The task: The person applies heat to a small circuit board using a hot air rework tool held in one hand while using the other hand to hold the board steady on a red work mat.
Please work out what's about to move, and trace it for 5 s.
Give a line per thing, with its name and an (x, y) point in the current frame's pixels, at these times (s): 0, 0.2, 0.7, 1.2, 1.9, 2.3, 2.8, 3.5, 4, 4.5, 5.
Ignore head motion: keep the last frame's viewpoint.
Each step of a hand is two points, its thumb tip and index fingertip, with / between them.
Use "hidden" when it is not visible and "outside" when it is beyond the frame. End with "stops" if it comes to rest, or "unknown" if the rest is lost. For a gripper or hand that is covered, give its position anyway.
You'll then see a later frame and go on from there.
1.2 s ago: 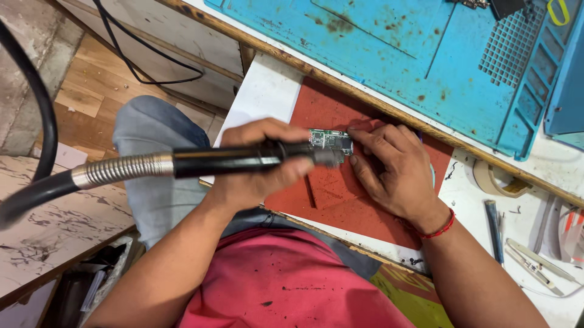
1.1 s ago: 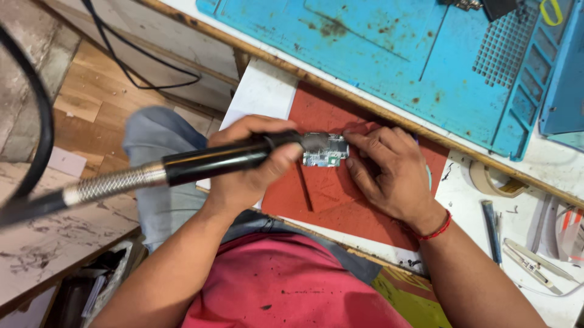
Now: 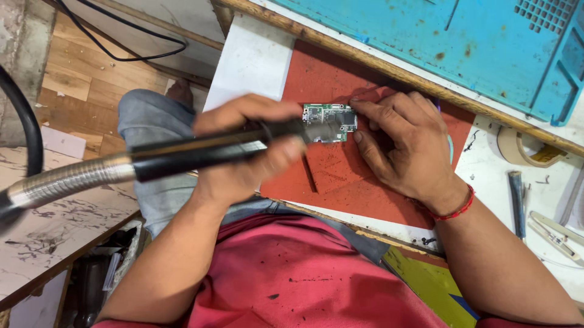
black hot air rework wand: (187, 155) (179, 147) (178, 150) (193, 156) (202, 147) (209, 158) (206, 156) (214, 163) (212, 165) (206, 160) (205, 158)
left hand: (297, 145)/(283, 118) (292, 132)/(279, 112) (293, 138)/(278, 115) (301, 146)/(287, 117) (300, 144)/(290, 113) (305, 145)/(293, 116) (302, 141)/(293, 112) (308, 158)/(300, 122) (306, 159)/(298, 126) (302, 149)/(292, 115) (301, 144)/(290, 113)

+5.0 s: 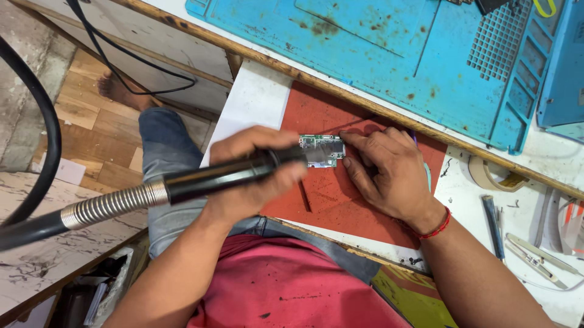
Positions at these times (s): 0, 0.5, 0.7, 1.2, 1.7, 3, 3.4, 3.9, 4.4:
black hot air rework wand: (212, 179) (211, 177) (211, 180) (209, 177) (209, 178) (211, 176) (210, 179) (201, 169) (202, 169)
left hand: (298, 168)/(288, 141) (297, 167)/(287, 139) (297, 170)/(289, 142) (297, 167)/(288, 139) (295, 172)/(287, 143) (296, 181)/(289, 152) (295, 177)/(284, 149) (286, 164)/(277, 145) (287, 167)/(277, 145)
right hand: (346, 161)/(344, 137) (345, 161)/(344, 137) (346, 161)/(343, 136) (346, 161)/(343, 136) (349, 167)/(347, 140) (349, 174)/(348, 147) stops

